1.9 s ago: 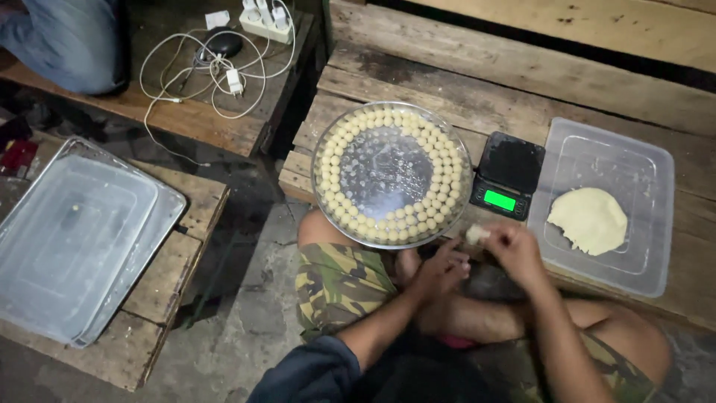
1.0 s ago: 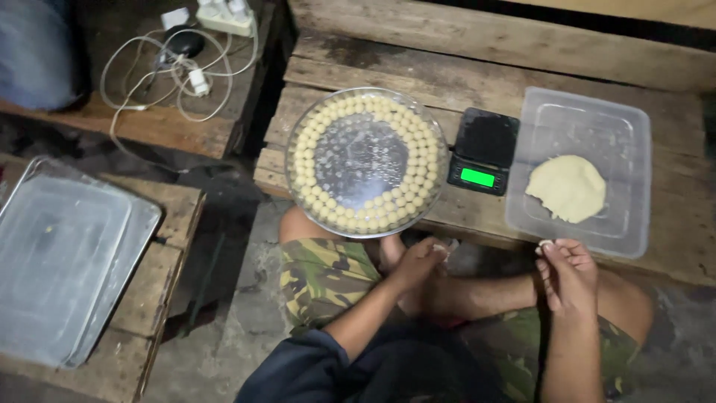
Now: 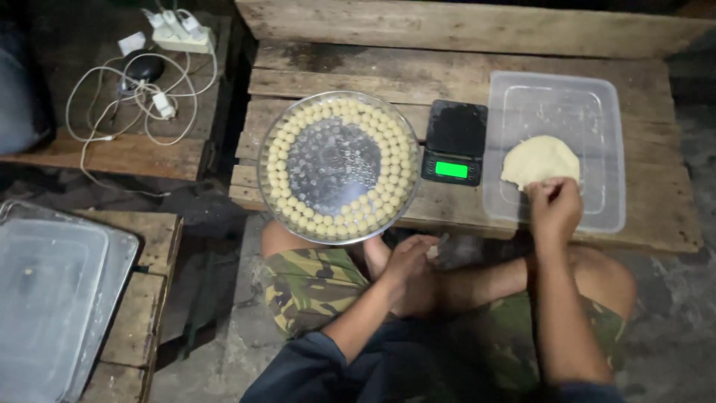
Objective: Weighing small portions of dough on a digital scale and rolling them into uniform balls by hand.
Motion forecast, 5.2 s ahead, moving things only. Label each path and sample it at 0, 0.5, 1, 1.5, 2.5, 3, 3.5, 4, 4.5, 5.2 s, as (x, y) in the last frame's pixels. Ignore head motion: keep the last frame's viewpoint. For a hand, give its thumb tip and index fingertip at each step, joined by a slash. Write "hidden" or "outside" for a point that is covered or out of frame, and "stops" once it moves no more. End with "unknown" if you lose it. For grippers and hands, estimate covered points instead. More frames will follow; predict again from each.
small dough portion: (432, 252) (433, 265) (434, 281) (436, 302) hidden hidden hidden hidden (318, 204) (330, 208)
left hand: (432, 243)/(439, 240) (460, 269)/(466, 256) (416, 279)/(387, 236) (464, 254)/(388, 246) (429, 344)/(426, 297) (456, 263)/(464, 279) (412, 255)/(416, 250) (358, 242)/(363, 248) (325, 208)/(320, 205) (334, 213)/(336, 210)
right hand: (531, 187)/(546, 187) (442, 265)/(470, 223) (430, 284)/(441, 254) (436, 320)/(449, 261) (429, 287)/(451, 271) (436, 275)/(448, 248) (447, 273)/(484, 229) (470, 273)/(492, 224) (471, 262)/(485, 220) (472, 253)/(484, 218)

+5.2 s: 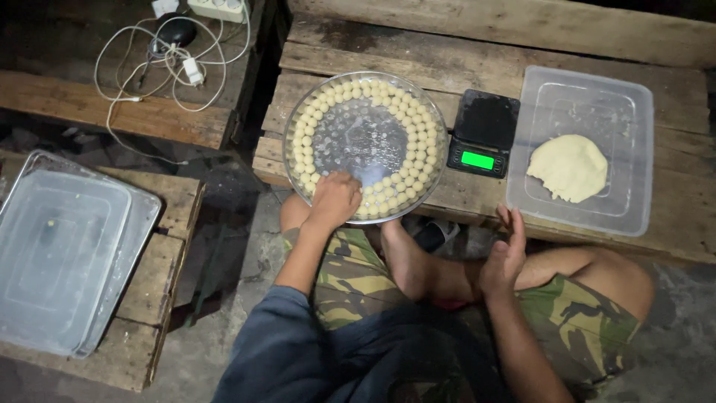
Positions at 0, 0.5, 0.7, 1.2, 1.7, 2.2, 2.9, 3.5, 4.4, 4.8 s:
small dough portion: hidden hidden hidden hidden hidden (591, 191) (468, 239) (485, 196) (473, 160) (477, 155)
left hand: (358, 191)/(359, 189) (450, 230)/(447, 226) (518, 235)/(522, 222) (535, 214)/(542, 201) (534, 213)/(538, 201) (537, 210)/(542, 198) (466, 241)/(468, 239) (452, 226)/(450, 212) (454, 267)/(451, 263) (453, 264)/(459, 258)
right hand: (499, 242)/(514, 208) (551, 214)/(574, 190) (555, 196)/(571, 181) (565, 200)/(573, 185) (568, 187)/(569, 183) (601, 198)/(600, 191) (464, 247)/(470, 230) (496, 191)/(499, 201) (491, 174)/(500, 167) (480, 159)/(486, 155)

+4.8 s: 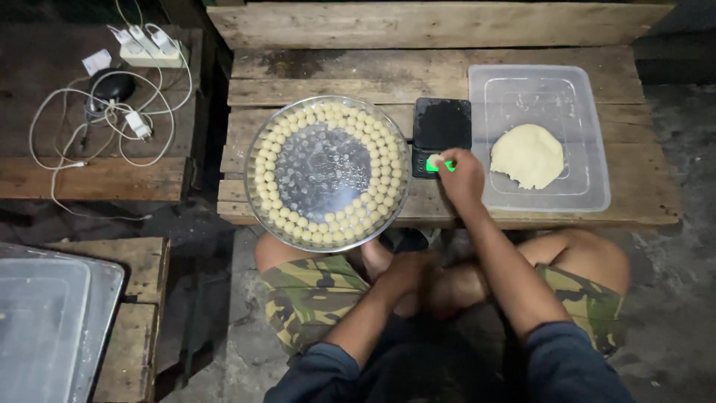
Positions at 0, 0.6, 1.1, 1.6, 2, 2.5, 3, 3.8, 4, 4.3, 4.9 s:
small dough portion: (435, 161) (443, 129) (443, 129) (443, 129) (443, 129) (443, 124) hidden hidden hidden hidden hidden
left hand: (432, 274)/(437, 266) (432, 276)/(427, 276) (434, 273)/(423, 272) (433, 268)/(427, 265) (429, 270)/(423, 274) (430, 271)/(425, 266) (407, 220)/(421, 231) (438, 273)/(452, 256) (425, 266)/(450, 245) (436, 337)/(429, 276) (432, 250)/(453, 234)
right hand: (438, 165)/(444, 160) (458, 163)/(461, 155) (536, 198)/(544, 192) (512, 187)/(525, 185) (495, 167)/(502, 163) (443, 127)/(449, 127) (408, 271)/(404, 255) (431, 282)/(459, 247) (422, 355)/(426, 278) (419, 316)/(438, 244) (430, 337)/(435, 270)

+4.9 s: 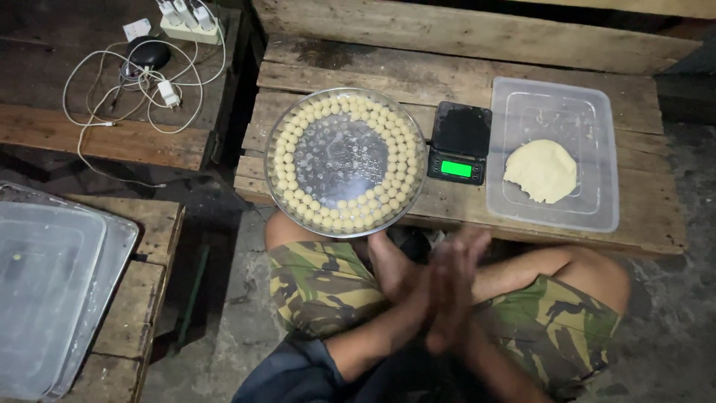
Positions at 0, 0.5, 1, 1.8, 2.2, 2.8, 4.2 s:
small dough portion: hidden (457, 281) (438, 270) hidden hidden (328, 192) hidden
left hand: (443, 244)/(465, 232) (460, 260)/(470, 248) (447, 254)/(450, 254) (351, 216)/(359, 209) (317, 186)/(321, 189) (333, 200)/(333, 193) (516, 221)/(517, 208)
right hand: (436, 317)/(450, 254) (464, 257)/(495, 229) (450, 287)/(488, 227) (500, 242)/(528, 214) (490, 236)/(516, 213) (486, 232)/(510, 209) (530, 196)/(543, 183)

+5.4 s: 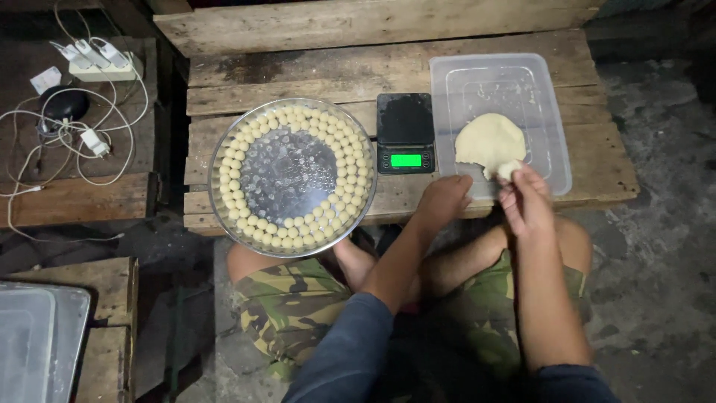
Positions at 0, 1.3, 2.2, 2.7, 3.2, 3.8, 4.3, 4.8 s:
small dough portion: (508, 170) (420, 217) (409, 137) stops
left hand: (469, 200)/(464, 190) (410, 230)/(406, 222) (432, 265)/(430, 261) unknown
right hand: (513, 174)/(517, 163) (427, 217)/(433, 221) (474, 187)/(480, 177) (487, 191)/(497, 180) (480, 179)/(494, 174) (421, 144)/(428, 133) (464, 175)/(473, 165) (471, 165)/(474, 164)

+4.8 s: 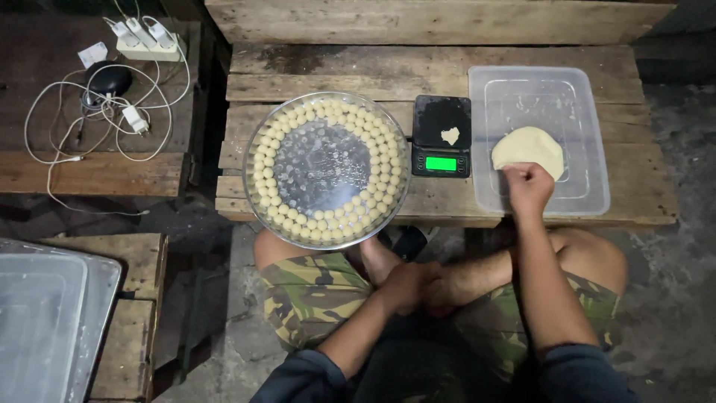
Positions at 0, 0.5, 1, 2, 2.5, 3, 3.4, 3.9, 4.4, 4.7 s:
small dough portion: (450, 135) (450, 135) (450, 135) (450, 135) (451, 137) (430, 192) hidden hidden hidden hidden
left hand: (439, 288)/(438, 281) (438, 286)/(438, 278) (443, 279)/(439, 278) (442, 287)/(444, 273) (446, 284)/(446, 277) (408, 233)/(440, 257) (435, 248)/(445, 251) (430, 303)/(460, 258) (469, 286)/(481, 252) (439, 267)/(466, 247)
right hand: (509, 169)/(513, 168) (509, 143)/(511, 142) (462, 136)/(461, 137) (473, 128)/(473, 131) (460, 134)/(469, 128) (437, 188)/(441, 182) (433, 264)/(441, 236) (462, 270)/(472, 247) (452, 280)/(497, 242) (433, 277)/(482, 243)

